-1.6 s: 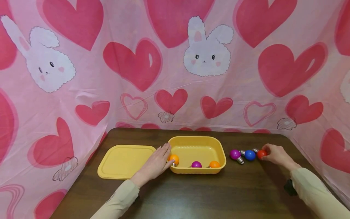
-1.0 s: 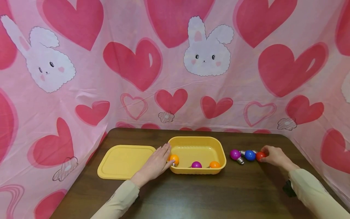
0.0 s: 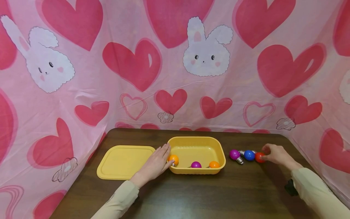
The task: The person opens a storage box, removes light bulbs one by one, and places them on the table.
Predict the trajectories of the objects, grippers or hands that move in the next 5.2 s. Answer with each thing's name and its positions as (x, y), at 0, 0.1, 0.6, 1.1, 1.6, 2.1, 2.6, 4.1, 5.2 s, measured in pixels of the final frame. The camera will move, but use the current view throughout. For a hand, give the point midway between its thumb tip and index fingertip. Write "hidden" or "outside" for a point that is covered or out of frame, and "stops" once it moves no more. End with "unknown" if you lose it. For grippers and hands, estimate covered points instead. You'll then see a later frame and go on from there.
right hand: (265, 156) (265, 155) (255, 149) (243, 149) (230, 151) (220, 153) (212, 157) (196, 167) (201, 162)

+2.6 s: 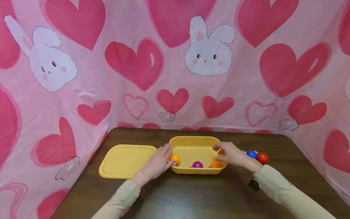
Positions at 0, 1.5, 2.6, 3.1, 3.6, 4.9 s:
purple light bulb: (197, 165) (197, 165) (202, 160) (215, 153) (231, 154) (248, 170)
right hand: (214, 157) (197, 166) (202, 162) (216, 156) (233, 156) (250, 172)

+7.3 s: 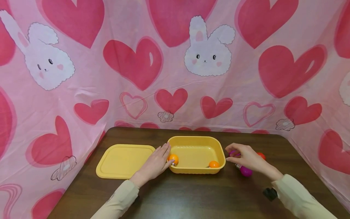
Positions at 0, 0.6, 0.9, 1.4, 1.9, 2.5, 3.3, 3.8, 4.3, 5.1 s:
orange light bulb: (214, 165) (214, 165) (214, 165) (214, 165) (213, 165) (211, 163) (210, 159) (219, 154) (229, 154) (247, 160)
right hand: (227, 157) (216, 159) (214, 161) (212, 165) (213, 167) (211, 167) (209, 160) (219, 157) (229, 156) (247, 161)

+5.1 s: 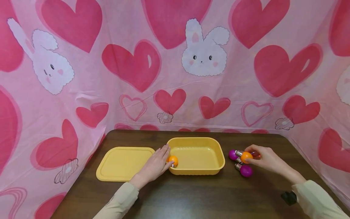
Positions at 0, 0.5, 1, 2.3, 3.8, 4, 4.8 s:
orange light bulb: (246, 157) (252, 159) (255, 160) (255, 163) stops
right hand: (246, 159) (253, 161) (256, 161) (256, 164) (256, 164) (256, 164) (248, 157)

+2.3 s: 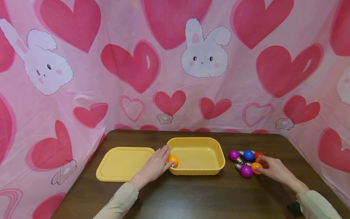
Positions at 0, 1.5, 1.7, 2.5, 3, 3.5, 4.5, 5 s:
right hand: (257, 169) (257, 169) (257, 168) (249, 161) (236, 155) (223, 153) (194, 159) (183, 160)

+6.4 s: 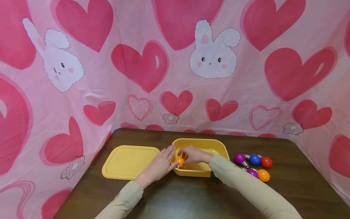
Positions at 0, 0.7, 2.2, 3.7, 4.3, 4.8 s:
orange light bulb: (179, 162) (185, 164) (212, 154) (268, 162) (278, 169) (279, 173)
right hand: (180, 163) (186, 166) (213, 156) (271, 165) (283, 171) (283, 174)

